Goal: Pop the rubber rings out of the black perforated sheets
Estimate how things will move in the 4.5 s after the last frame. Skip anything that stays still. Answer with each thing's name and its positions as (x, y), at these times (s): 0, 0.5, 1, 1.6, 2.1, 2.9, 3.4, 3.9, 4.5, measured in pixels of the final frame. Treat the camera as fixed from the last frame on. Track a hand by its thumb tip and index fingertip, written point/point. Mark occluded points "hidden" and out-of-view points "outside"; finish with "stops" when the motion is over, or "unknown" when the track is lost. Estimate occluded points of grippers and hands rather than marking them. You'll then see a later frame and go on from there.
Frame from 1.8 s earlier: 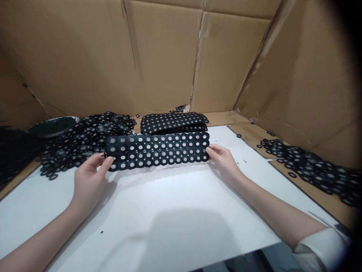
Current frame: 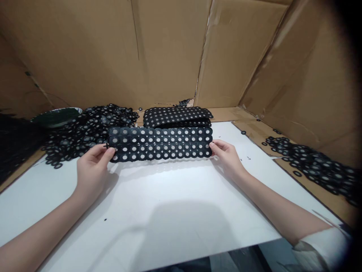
black perforated rubber sheet: (161, 144) (160, 143) (160, 143) (160, 146) (162, 150) (163, 163) stops
left hand: (115, 151)/(113, 148) (114, 150)/(110, 146) (113, 150)/(111, 147) (116, 151)/(114, 148) (118, 155)/(117, 156) (125, 163)/(128, 159) stops
right hand: (210, 144)/(208, 147) (210, 144)/(208, 147) (211, 144)/(208, 147) (206, 144)/(209, 149) (211, 148)/(216, 152) (181, 162)/(176, 166) (178, 163)/(178, 167) (178, 161)/(178, 164) (182, 148)/(182, 151)

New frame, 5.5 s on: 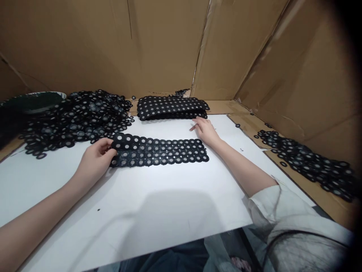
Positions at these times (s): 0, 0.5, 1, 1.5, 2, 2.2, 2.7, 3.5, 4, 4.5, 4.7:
pink pen-shaped tool: (196, 125) (202, 123) (207, 126) (161, 135) (142, 144) (140, 146) (132, 151) (146, 150) (142, 150) (155, 137) (147, 143)
left hand: (117, 152)/(119, 148) (118, 149)/(116, 147) (117, 152)/(116, 151) (116, 154)/(123, 141) (120, 144)/(119, 147) (120, 146)/(120, 147) (115, 147)/(121, 151) (125, 147)/(124, 149) (129, 151)/(128, 153) (124, 149)/(124, 144) (121, 146)/(123, 140)
right hand: (198, 125)/(193, 124) (201, 125)/(199, 126) (209, 112)/(201, 121) (158, 130)/(161, 134) (139, 142)/(140, 142) (137, 144)/(138, 144) (131, 149)/(134, 157) (142, 148)/(141, 158) (138, 149)/(141, 157) (153, 130)/(146, 131) (141, 143)/(139, 146)

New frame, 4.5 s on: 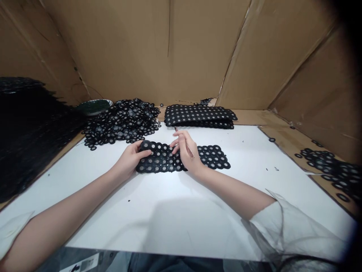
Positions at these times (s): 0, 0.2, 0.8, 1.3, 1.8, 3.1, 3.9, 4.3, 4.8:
black perforated rubber sheet: (183, 158) (182, 158) (183, 159) (183, 158) (182, 158) (179, 158) (178, 156) stops
pink pen-shaped tool: (183, 143) (176, 148) (175, 152) (183, 151) (190, 148) (179, 153) (186, 153) (183, 155) (187, 149)
left hand: (154, 150)/(153, 146) (152, 148)/(153, 142) (147, 147)/(151, 141) (142, 153)/(144, 150) (144, 151)/(144, 149) (153, 160)/(152, 149) (146, 157)/(149, 151) (152, 153)/(155, 148) (148, 148)/(149, 142)
right hand: (181, 136)/(174, 137) (169, 147)/(167, 149) (166, 153)/(164, 151) (176, 148)/(173, 157) (181, 144)/(184, 155) (169, 146)/(174, 159) (175, 147)/(181, 159) (173, 147)/(176, 160) (178, 139)/(181, 153)

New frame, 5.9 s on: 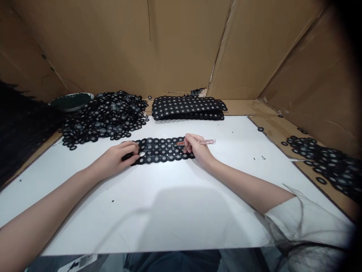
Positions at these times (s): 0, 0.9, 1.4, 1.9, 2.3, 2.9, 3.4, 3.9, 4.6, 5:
pink pen-shaped tool: (196, 143) (197, 132) (197, 130) (198, 128) (194, 134) (203, 134) (200, 144) (209, 133) (199, 149) (194, 152)
left hand: (139, 156)/(138, 158) (173, 153)/(169, 154) (180, 154)/(176, 151) (177, 148)/(175, 149) (171, 158)/(169, 155) (151, 150)/(151, 139) (148, 144)/(151, 141) (143, 138)/(150, 136) (144, 138)/(150, 136) (153, 141)/(149, 138)
right hand: (186, 135)/(189, 146) (188, 135)/(189, 141) (187, 134)/(186, 139) (187, 133)/(188, 140) (186, 138)/(185, 145) (192, 135)/(190, 140) (190, 135)/(191, 135) (201, 125)/(201, 125) (183, 143)/(183, 146) (181, 151)/(181, 149)

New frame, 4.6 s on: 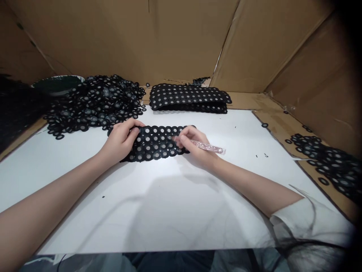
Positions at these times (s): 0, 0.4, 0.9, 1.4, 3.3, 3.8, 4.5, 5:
black perforated rubber sheet: (155, 143) (155, 143) (160, 144) (157, 145) (157, 141) (158, 142) (154, 149) (154, 150)
pink pen-shaped tool: (199, 144) (193, 147) (191, 151) (192, 145) (213, 128) (213, 129) (178, 145) (174, 150)
left hand: (138, 129)/(145, 128) (148, 134)/(144, 129) (159, 142)/(151, 140) (156, 140)/(152, 131) unknown
right hand: (181, 136)/(181, 139) (178, 145)/(179, 143) (176, 148)/(178, 146) (175, 143)/(180, 142) (200, 120)/(202, 125) (199, 123)/(204, 129) (166, 144)/(164, 142) (163, 149)/(163, 147)

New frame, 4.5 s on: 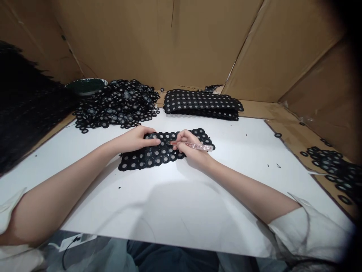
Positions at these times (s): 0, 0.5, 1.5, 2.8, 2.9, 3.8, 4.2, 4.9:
black perforated rubber sheet: (167, 148) (167, 149) (164, 146) (169, 152) (170, 153) (174, 155) (173, 161) (181, 170)
pink pen-shaped tool: (192, 145) (188, 150) (219, 136) (224, 135) stops
left hand: (161, 140)/(160, 142) (164, 146)/(158, 148) (154, 134)/(161, 136) (164, 143)/(162, 150) (149, 127)/(152, 136) (171, 153)/(169, 158) (160, 136)/(158, 141) (162, 138)/(162, 144)
right hand: (179, 144)/(177, 142) (176, 148)/(176, 147) (219, 131)/(216, 128) (180, 159)/(174, 155) (182, 158)/(174, 155) (183, 155)/(183, 156) (179, 160)/(172, 155) (177, 162)/(174, 161)

